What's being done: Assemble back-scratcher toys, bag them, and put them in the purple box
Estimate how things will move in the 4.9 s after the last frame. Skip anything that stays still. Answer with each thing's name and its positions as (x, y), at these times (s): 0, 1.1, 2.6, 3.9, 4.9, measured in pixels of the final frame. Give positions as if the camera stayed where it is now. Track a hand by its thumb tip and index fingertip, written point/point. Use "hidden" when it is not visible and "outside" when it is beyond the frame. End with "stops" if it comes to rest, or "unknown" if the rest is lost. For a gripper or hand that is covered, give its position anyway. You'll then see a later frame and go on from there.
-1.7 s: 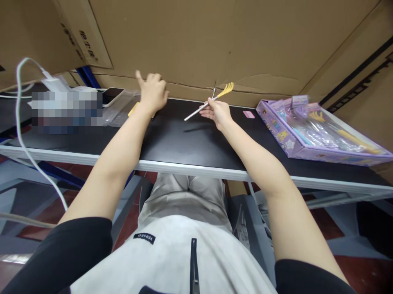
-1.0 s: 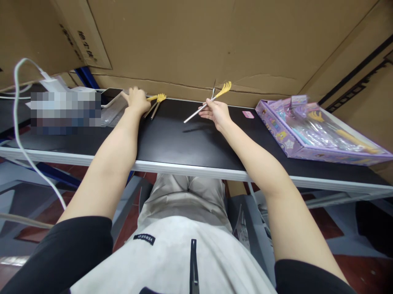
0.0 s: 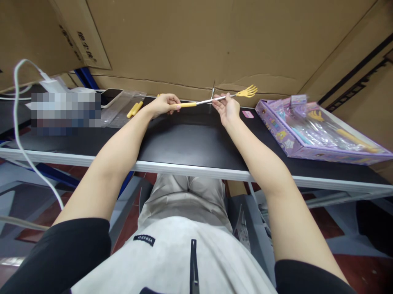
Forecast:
metal back-scratcher rod with yellow claw: (226, 97) (223, 98) (199, 91) (186, 107) (185, 107)
yellow handle: (185, 105) (194, 103) (188, 114) (185, 120) (187, 119)
left hand: (185, 108)/(179, 106) (199, 103)/(187, 105) (190, 110)/(187, 112) (185, 114)/(182, 118) (186, 113)/(182, 119)
right hand: (224, 83)/(217, 93) (215, 85)/(209, 96) (204, 95)/(202, 103) (197, 121)/(198, 117) (197, 121)/(198, 118)

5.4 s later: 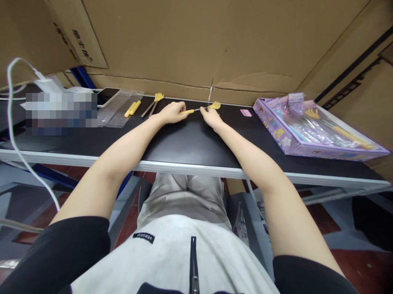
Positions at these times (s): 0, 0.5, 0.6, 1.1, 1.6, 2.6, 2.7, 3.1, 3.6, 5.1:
metal back-scratcher rod with yellow claw: (205, 108) (214, 103) (215, 99) (213, 99) (213, 85) (224, 87) (222, 85) (218, 94) (219, 88) (216, 89)
yellow handle: (186, 113) (191, 108) (191, 108) (186, 109) (179, 104) (164, 94) (176, 93) (188, 98) (169, 94) (170, 91)
left hand: (186, 116)/(184, 115) (188, 111)/(191, 110) (187, 111)/(190, 110) (191, 110)/(190, 111) unknown
right hand: (200, 106)/(201, 110) (225, 95)/(222, 96) (227, 94)/(226, 97) (222, 85)/(213, 95) (225, 75)/(215, 83) unknown

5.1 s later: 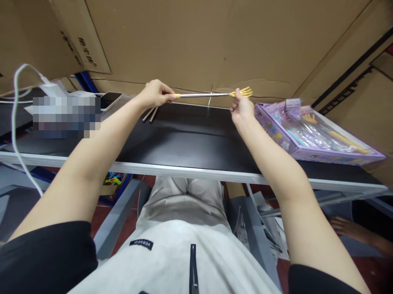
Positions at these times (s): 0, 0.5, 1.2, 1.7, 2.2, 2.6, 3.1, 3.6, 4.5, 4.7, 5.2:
metal back-scratcher rod with yellow claw: (216, 95) (220, 96) (214, 102) (216, 100) (215, 113) stops
yellow handle: (171, 96) (156, 97) (188, 101) (203, 121) (217, 125) (219, 128) stops
clear plastic bag: (128, 113) (128, 113) (128, 113) (128, 113) (128, 113) (128, 113) (128, 113) (129, 109) (131, 105) (142, 93) (168, 102)
left hand: (179, 99)/(175, 102) (168, 99)/(162, 101) (192, 106)/(190, 106) (211, 117)/(210, 117) (216, 119)/(215, 119) (214, 113)/(212, 110) (136, 91)/(133, 89) (138, 113)/(127, 110) (138, 110)/(134, 106) (143, 95)/(142, 93) (172, 98)/(164, 97)
right hand: (236, 79)/(235, 95) (257, 84)/(259, 98) (214, 92)/(215, 103) (217, 91)/(220, 99) (226, 118)/(227, 120) (224, 119)/(226, 120) (224, 117)/(223, 120) (223, 118)/(222, 120) (223, 117)/(221, 119) (220, 112)/(218, 114) (179, 125)/(181, 105)

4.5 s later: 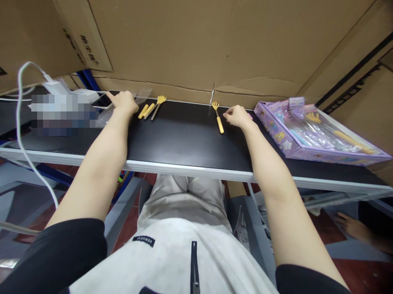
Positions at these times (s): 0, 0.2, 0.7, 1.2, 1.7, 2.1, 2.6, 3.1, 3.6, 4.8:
yellow handle: (220, 125) (220, 125) (220, 125) (220, 125) (220, 125) (220, 125) (220, 125) (220, 125) hidden (233, 124)
clear plastic bag: (132, 103) (143, 90) (169, 99) (173, 99) (173, 106) (173, 109) (176, 109) (176, 110) (176, 108) (167, 106)
left hand: (139, 109)/(135, 105) (144, 93)/(143, 91) (173, 96)/(165, 95) (179, 97)/(177, 90) (187, 112)/(194, 104) (190, 112)/(196, 113) (177, 109)/(189, 105) (168, 108)/(172, 106) (181, 117)/(184, 108) (161, 109)/(164, 107)
right hand: (225, 116)/(223, 118) (221, 110)/(219, 112) (180, 123)/(182, 103) (197, 113)/(195, 108) (198, 112)/(198, 109) (194, 115)/(197, 110) (193, 119)/(204, 122) (198, 117)/(201, 113) (197, 112)/(195, 115) (225, 125)/(227, 123)

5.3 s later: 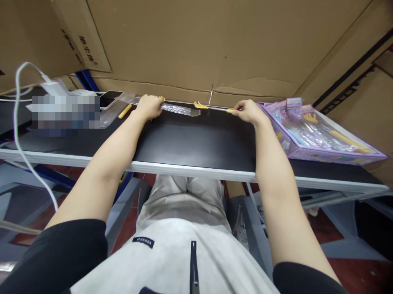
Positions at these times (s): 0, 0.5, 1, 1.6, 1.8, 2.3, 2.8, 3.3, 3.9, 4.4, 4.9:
metal back-scratcher rod with yellow claw: (212, 107) (209, 114) (200, 113) (185, 113) (181, 113) (178, 112) (176, 110) stops
yellow handle: (236, 111) (235, 114) (226, 114) (209, 115) (206, 116) (204, 117) (201, 115) (199, 115) (198, 116) (197, 119) (195, 124)
clear plastic bag: (165, 107) (165, 108) (168, 108) (172, 111) (172, 112) (172, 111) (172, 110) (173, 110) (173, 111) (175, 112) (178, 114)
left hand: (159, 109)/(162, 107) (159, 109)/(162, 107) (163, 111)/(165, 109) (169, 114)/(171, 111) (170, 114)/(172, 112) (168, 112)/(171, 111) (168, 112)/(170, 111) (170, 114)/(173, 112) (171, 113)/(173, 112) (172, 114)/(175, 114) (177, 115)/(182, 112)
right hand: (226, 113)/(232, 111) (226, 116)/(231, 115) (215, 116)/(221, 115) (203, 116)/(208, 117) (201, 118)/(206, 118) (203, 121)/(209, 119) (203, 119)/(209, 120) (201, 121)/(206, 121) (201, 122)/(205, 122) (201, 123)/(205, 124) (204, 130)/(207, 132)

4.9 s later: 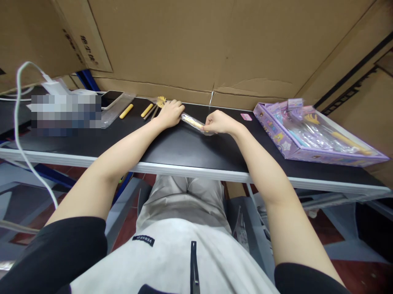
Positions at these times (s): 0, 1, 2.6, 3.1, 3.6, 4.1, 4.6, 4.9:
metal back-scratcher rod with yellow claw: (174, 111) (207, 121) (196, 120) stops
yellow handle: (196, 124) (197, 138) hidden hidden hidden hidden hidden hidden
clear plastic bag: (179, 114) (202, 127) (187, 121) (186, 121) (186, 121) (185, 120) stops
small purple label card: hidden hidden hidden (250, 113) (249, 115) (243, 105) (215, 113) (218, 114)
left hand: (178, 115)/(183, 112) (202, 122)/(210, 122) (190, 123)/(197, 122) (190, 122)/(197, 123) (190, 123)/(197, 123) (188, 121)/(196, 121) stops
right hand: (205, 131)/(208, 132) (193, 135)/(194, 140) (247, 118)/(253, 116) (252, 116)/(252, 117) (253, 117)/(251, 117) (245, 105)/(243, 107) (215, 112)/(217, 114) (220, 115)/(219, 114)

